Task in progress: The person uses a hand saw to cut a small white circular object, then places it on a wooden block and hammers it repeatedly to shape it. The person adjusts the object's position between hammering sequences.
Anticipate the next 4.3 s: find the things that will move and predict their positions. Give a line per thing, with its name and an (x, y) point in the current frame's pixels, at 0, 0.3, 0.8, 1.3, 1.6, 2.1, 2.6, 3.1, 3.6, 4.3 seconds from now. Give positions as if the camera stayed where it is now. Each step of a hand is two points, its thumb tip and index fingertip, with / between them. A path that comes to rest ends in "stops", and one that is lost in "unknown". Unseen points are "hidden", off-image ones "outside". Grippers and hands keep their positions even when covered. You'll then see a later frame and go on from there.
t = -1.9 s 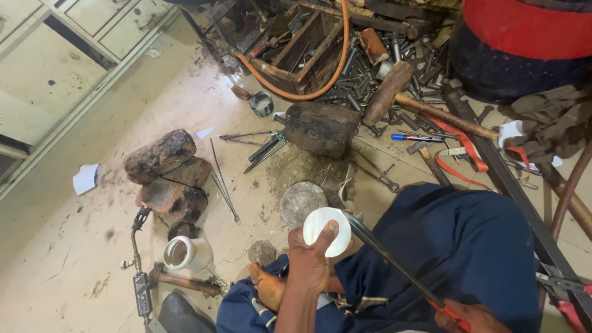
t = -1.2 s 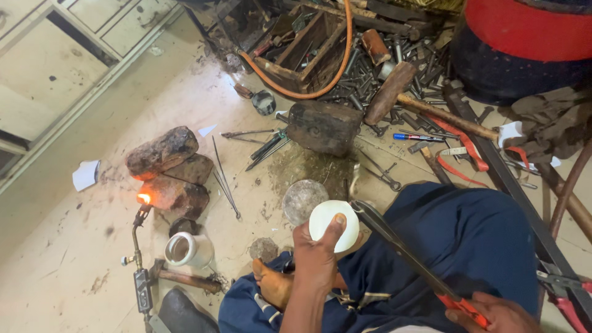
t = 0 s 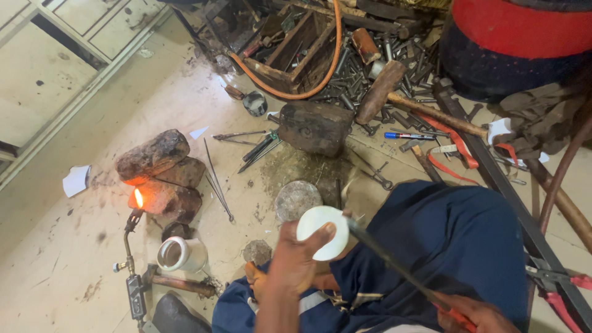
white metal disc: (323, 233) (327, 229) (338, 234) (337, 237) (333, 239) (328, 240) (325, 242) (321, 245) (334, 252) (326, 254)
large red-handled tin snips: (421, 289) (421, 283) (427, 287) (422, 292) (418, 293) (414, 293) (413, 295) (412, 297) (420, 300) (418, 304)
left hand: (333, 227)/(338, 221) (335, 221)/(340, 215) (346, 225)/(352, 218) (345, 228)/(351, 223) (341, 230)/(346, 221) (338, 232)/(343, 222) (336, 234)/(343, 226) (332, 240)/(339, 230) (346, 248)/(353, 234) (338, 249)/(343, 239)
right hand: (439, 315)/(429, 294) (436, 310)/(437, 298) (441, 310)/(436, 294) (432, 319)/(429, 311) (424, 314)/(428, 314) (424, 317)/(427, 316) (422, 318)/(424, 321) outside/(434, 316) (434, 325)/(427, 311) (429, 328)/(427, 322)

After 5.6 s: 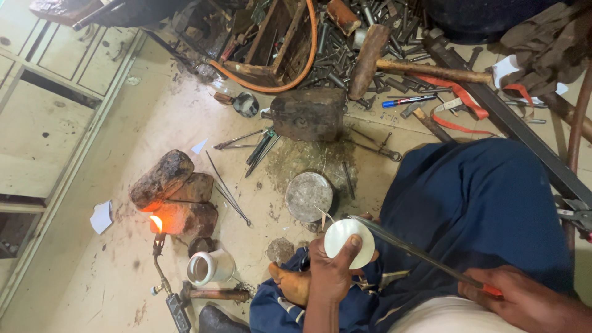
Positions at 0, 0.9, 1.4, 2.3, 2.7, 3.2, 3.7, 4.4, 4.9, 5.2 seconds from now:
white metal disc: (349, 243) (344, 248) (341, 236) (352, 236) (351, 237) (352, 238) (346, 238) (345, 239) (350, 236) (367, 223)
large red-handled tin snips: (449, 271) (442, 274) (443, 270) (451, 270) (450, 272) (448, 275) (442, 270) (442, 266) (450, 264) (478, 261)
left hand: (359, 236)/(365, 224) (356, 243)/(363, 234) (352, 233)/(354, 228) (363, 233)/(364, 231) (363, 234)/(363, 231) (365, 236)/(364, 228) (356, 233)/(355, 226) (353, 234)/(351, 228) (354, 230)/(355, 225) (354, 225)/(358, 232)
right hand: (473, 293)/(478, 304) (461, 300)/(462, 296) (467, 302)/(463, 294) (464, 293)/(465, 292) (466, 296)/(458, 280) (468, 299)/(459, 281) (450, 289)/(460, 292) (451, 284)/(453, 282) (456, 286)/(468, 293) (476, 283)/(477, 292)

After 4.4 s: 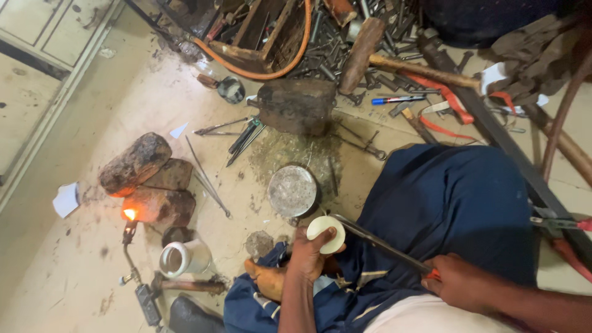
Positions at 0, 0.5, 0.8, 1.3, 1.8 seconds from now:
white metal disc: (326, 234) (330, 232) (348, 219) (323, 219) (295, 219)
large red-handled tin snips: (416, 265) (424, 262) (451, 261) (437, 242) (488, 251)
left hand: (334, 230)/(332, 224) (335, 226)/(336, 220) (335, 220)/(338, 228) (317, 218)/(315, 227) (288, 228)/(294, 227)
right hand: (424, 282)/(425, 279) (428, 284)/(439, 291) (448, 282)/(447, 290) (444, 261)/(437, 235) (517, 275)/(535, 282)

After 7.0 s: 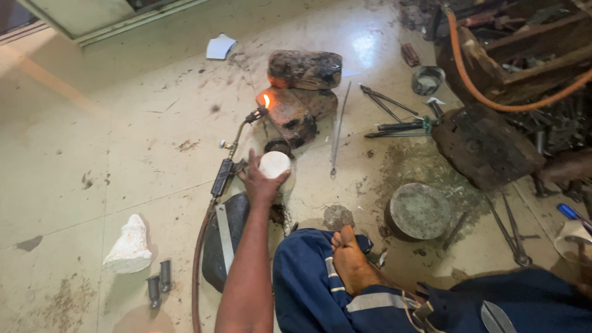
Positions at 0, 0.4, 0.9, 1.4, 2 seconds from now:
white metal disc: (275, 166) (266, 185) (304, 206) (318, 203) (305, 204)
metal divider calipers: (512, 236) (512, 236) (499, 223) hidden hidden
left hand: (292, 170)/(248, 145) (259, 195)/(252, 171) (288, 205)/(304, 186) (300, 205)/(318, 185) (284, 193)/(307, 184)
right hand: (554, 288)/(564, 280) (571, 272)/(573, 256) (459, 251)/(457, 237) (535, 263)/(532, 239) outside

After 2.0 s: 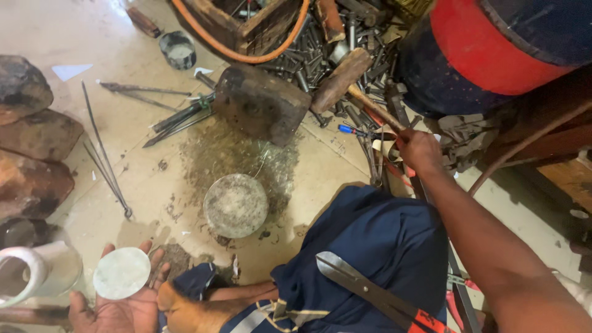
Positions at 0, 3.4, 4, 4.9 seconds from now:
white metal disc: (122, 273) hidden (131, 267) (144, 259)
left hand: (71, 291)/(111, 243) (129, 220)/(151, 199) (98, 277)/(121, 245) (132, 262)/(133, 239)
right hand: (397, 137)/(397, 130) (577, 162)/(574, 155) (314, 278)/(301, 238) (457, 187)/(475, 180)

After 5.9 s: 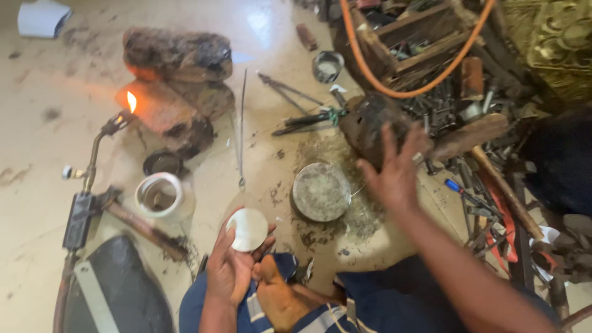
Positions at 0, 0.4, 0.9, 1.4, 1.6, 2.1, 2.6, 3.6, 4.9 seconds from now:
white metal disc: (247, 229) (251, 228) (251, 224) (247, 222) (247, 220) (232, 213) (225, 215) (239, 211) (340, 210)
dark wooden block: (381, 130) (386, 126) (411, 185) (369, 235) (362, 233) (356, 235) stops
large wooden mallet: (470, 140) (470, 140) (470, 140) (470, 140) (470, 140) (470, 140) (470, 140) (470, 140) (447, 204)
left hand: (229, 228)/(242, 206) (232, 227)/(244, 206) (233, 221)/(244, 202) (229, 220)/(242, 198) (229, 218)/(240, 196) (221, 212)/(227, 191) (220, 216)/(220, 198) (236, 217)/(236, 206) (332, 200)/(323, 198)
right hand: (356, 163)/(388, 120) (362, 159)/(379, 105) (437, 189)/(433, 168) (385, 234)/(381, 226) (371, 232)/(368, 221) (352, 267)/(358, 262) outside (433, 268)/(424, 260) (438, 267)/(444, 237)

